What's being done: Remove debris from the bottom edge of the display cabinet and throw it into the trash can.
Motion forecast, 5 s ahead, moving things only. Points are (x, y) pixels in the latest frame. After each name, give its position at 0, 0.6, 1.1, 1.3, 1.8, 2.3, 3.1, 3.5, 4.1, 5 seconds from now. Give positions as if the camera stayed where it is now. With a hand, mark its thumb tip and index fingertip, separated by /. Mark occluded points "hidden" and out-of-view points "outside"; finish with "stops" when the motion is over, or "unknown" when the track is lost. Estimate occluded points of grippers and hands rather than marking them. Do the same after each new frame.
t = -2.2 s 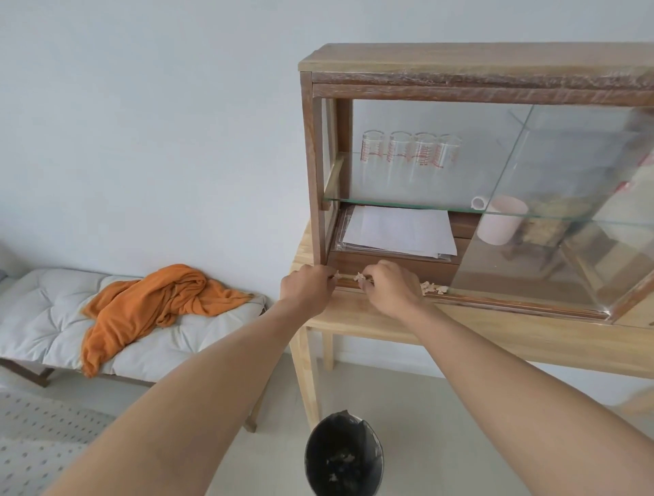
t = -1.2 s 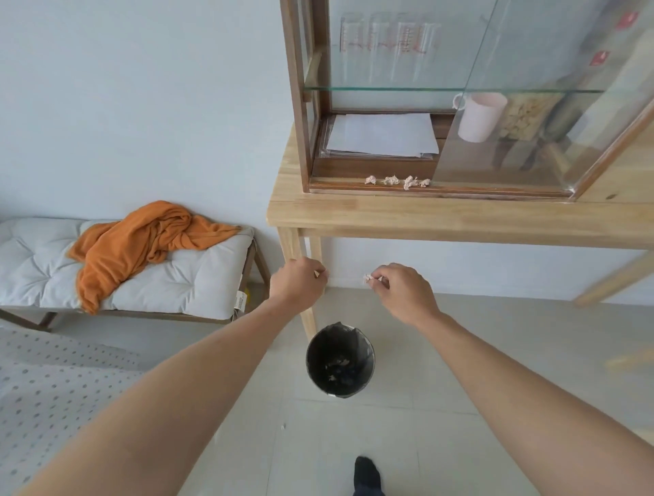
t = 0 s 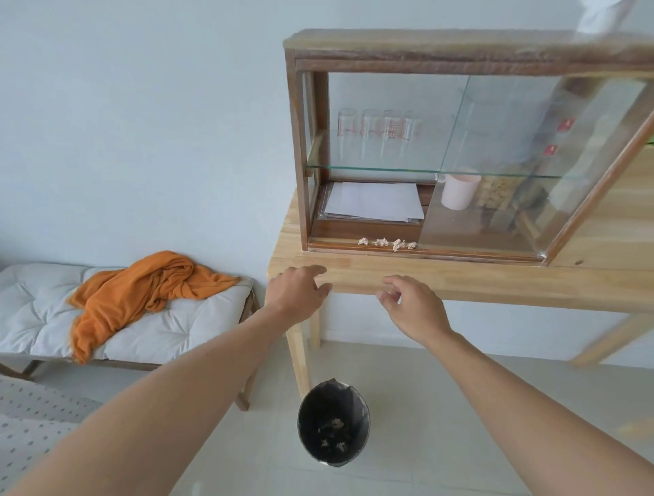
small crumpled paper scrap: (363, 241) (363, 240) (364, 241) (351, 257) (319, 343) (328, 404) hidden hidden hidden hidden
small crumpled paper scrap: (381, 242) (382, 240) (382, 245) (379, 268) (361, 356) (342, 404) hidden hidden hidden hidden
small crumpled paper scrap: (399, 244) (399, 244) (399, 244) (399, 244) (399, 244) (399, 244) (399, 244) (399, 244) (395, 240) (325, 343)
small crumpled paper scrap: (412, 245) (412, 245) (412, 245) (412, 245) (412, 245) (412, 245) (412, 245) (412, 245) (411, 247) (369, 356)
left hand: (329, 280)/(325, 266) (365, 242)/(361, 234) (363, 240)/(362, 237) (353, 255)/(351, 257) (326, 338)/(325, 338) (322, 367)/(317, 356) (352, 257)/(347, 244) (394, 247)/(389, 233) (395, 237)/(394, 237) (329, 337)/(328, 337)
right hand: (381, 291)/(383, 281) (383, 238)/(384, 243) (383, 244)/(381, 249) (381, 268)/(377, 273) (362, 352)/(360, 358) (358, 376)/(358, 372) (406, 269)/(403, 264) (410, 246)/(408, 237) (416, 245)/(414, 247) (365, 353)/(365, 356)

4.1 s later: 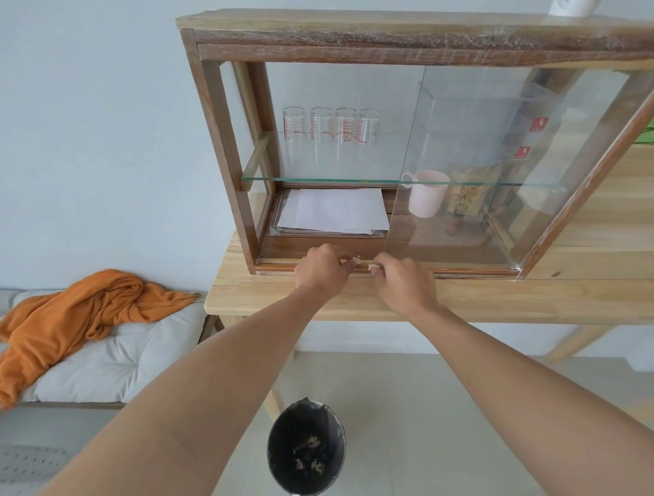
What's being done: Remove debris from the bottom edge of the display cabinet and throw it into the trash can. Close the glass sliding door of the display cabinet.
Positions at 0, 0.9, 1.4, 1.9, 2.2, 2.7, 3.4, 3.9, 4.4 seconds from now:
small crumpled paper scrap: (355, 261) (278, 386) (284, 436) hidden hidden hidden hidden hidden hidden
small crumpled paper scrap: (374, 267) (330, 396) (311, 436) hidden hidden hidden hidden hidden hidden
glass sliding door: (482, 174) (482, 174) (482, 174) (482, 174) (482, 174) (477, 185) (425, 186) (358, 184) (345, 183)
left hand: (354, 257)/(354, 256) (282, 379)/(282, 377) (281, 414)/(278, 399) (256, 360)/(255, 342) (250, 298)/(242, 273) (285, 281)/(232, 220) (281, 278)/(228, 218) (281, 276)/(223, 217) (281, 276)/(230, 219)
right hand: (379, 265)/(377, 266) (325, 394)/(326, 396) (319, 420)/(324, 414) (348, 364)/(350, 357) (393, 294)/(389, 297) (437, 236)/(449, 172) (400, 225)/(406, 150) (324, 222)/(310, 147) (292, 221)/(277, 143)

